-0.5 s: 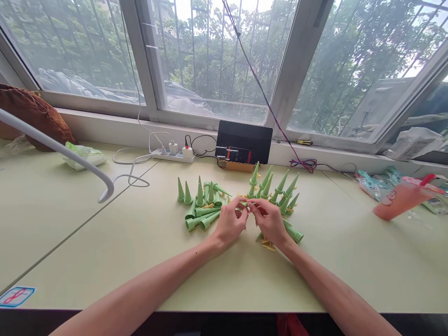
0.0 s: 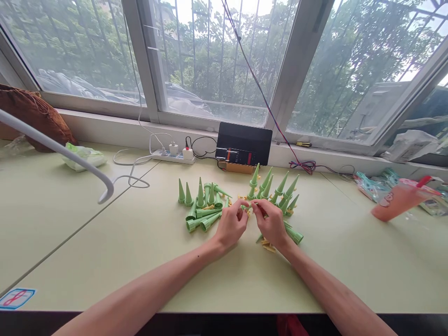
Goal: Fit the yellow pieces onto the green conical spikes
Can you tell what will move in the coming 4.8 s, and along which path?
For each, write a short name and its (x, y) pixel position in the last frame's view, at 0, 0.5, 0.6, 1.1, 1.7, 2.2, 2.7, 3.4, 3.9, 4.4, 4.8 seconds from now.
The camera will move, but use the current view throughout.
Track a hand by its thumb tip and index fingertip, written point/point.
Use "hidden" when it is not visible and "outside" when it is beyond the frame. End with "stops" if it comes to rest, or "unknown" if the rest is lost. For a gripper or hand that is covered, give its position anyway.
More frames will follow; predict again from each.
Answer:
green conical spike: (246, 208) (247, 208) (248, 208) (250, 208) (257, 207) (239, 186) (241, 190) (245, 195) stops
left hand: (246, 213)/(250, 210) (250, 223)/(254, 225) (250, 223)/(253, 227) (252, 226)/(257, 230) (254, 231)/(257, 235) stops
right hand: (254, 204)/(249, 208) (254, 206)/(250, 209) (254, 207)/(250, 210) (256, 206)/(251, 210) (256, 203)/(251, 207) (236, 175)/(235, 184) (241, 182)/(239, 188) (254, 193)/(249, 193) (264, 208)/(263, 207) stops

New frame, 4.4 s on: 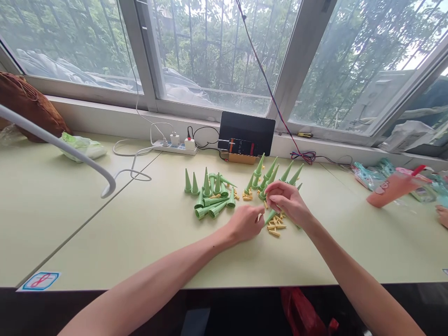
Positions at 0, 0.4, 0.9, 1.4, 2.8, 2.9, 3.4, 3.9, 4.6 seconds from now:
green conical spike: (270, 216) (270, 216) (270, 216) (270, 216) (272, 212) (273, 212) (268, 212) (268, 202) (258, 193)
left hand: (260, 217)/(261, 224) (260, 217)/(260, 224) (260, 218)/(261, 223) (260, 218)/(261, 222) (260, 217)/(261, 221) (259, 217)/(261, 221) (256, 203)/(263, 200) (267, 216)/(270, 218) (255, 197)/(253, 203)
right hand: (271, 196)/(268, 194) (270, 198)/(269, 196) (276, 199)/(274, 199) (285, 202)/(282, 202) (279, 210)/(272, 207) (281, 208)/(272, 209) (279, 211)/(271, 212) (266, 201)/(264, 199) (258, 201)/(253, 200)

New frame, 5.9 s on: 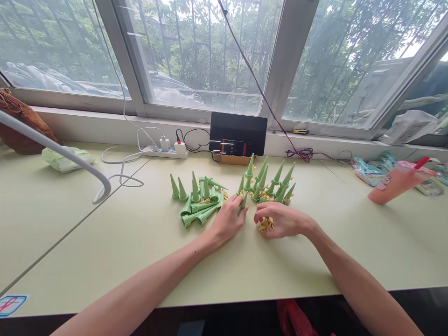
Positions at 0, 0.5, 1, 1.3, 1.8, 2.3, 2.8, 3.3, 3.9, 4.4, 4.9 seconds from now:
small yellow plastic piece: hidden (257, 219) (249, 211) (249, 207) (247, 206) stops
left hand: (246, 207)/(242, 212) (246, 206)/(242, 212) (243, 196)/(237, 209) (244, 193)/(236, 207) (245, 193)/(236, 208) (244, 194)/(235, 207) (243, 193)/(233, 206) (244, 194)/(235, 205) (245, 195)/(236, 203) (245, 195)/(236, 204) (249, 198)/(242, 203)
right hand: (266, 232)/(261, 228) (260, 222)/(260, 227) (250, 211)/(250, 215) (252, 206)/(253, 209) (251, 203)/(251, 205) (251, 203)/(251, 205) (249, 205)/(250, 206) (248, 207)/(249, 206) (247, 209)/(248, 207) (247, 208)/(247, 209) (249, 206)/(249, 203)

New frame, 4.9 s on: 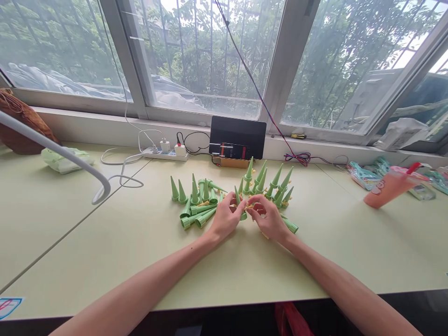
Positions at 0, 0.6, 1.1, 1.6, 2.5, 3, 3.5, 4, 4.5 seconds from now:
right hand: (248, 209)/(248, 206) (248, 208)/(249, 203) (248, 210)/(248, 204) (245, 211)/(246, 204) (241, 222)/(239, 202) stops

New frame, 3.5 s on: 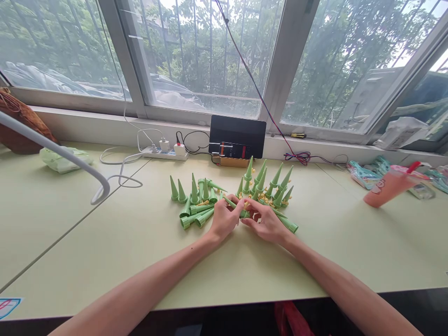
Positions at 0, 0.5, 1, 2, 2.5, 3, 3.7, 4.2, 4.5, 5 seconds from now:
green conical spike: (235, 206) (236, 207) (240, 209) (247, 211) (248, 213) (248, 214) stops
small yellow plastic piece: (246, 204) (247, 205) (248, 205) (251, 206) (251, 207) (252, 207) stops
left hand: (247, 200)/(240, 209) (247, 200)/(240, 209) (247, 202)/(246, 206) (256, 213)/(253, 207) (258, 215)/(253, 210) stops
right hand: (243, 221)/(238, 205) (242, 221)/(239, 206) (242, 222)/(240, 203) (245, 218)/(244, 208) (247, 217)/(247, 212) (247, 218)/(248, 214) (247, 218)/(248, 214) (248, 219)/(246, 213) (250, 219)/(245, 210) (254, 219)/(250, 212)

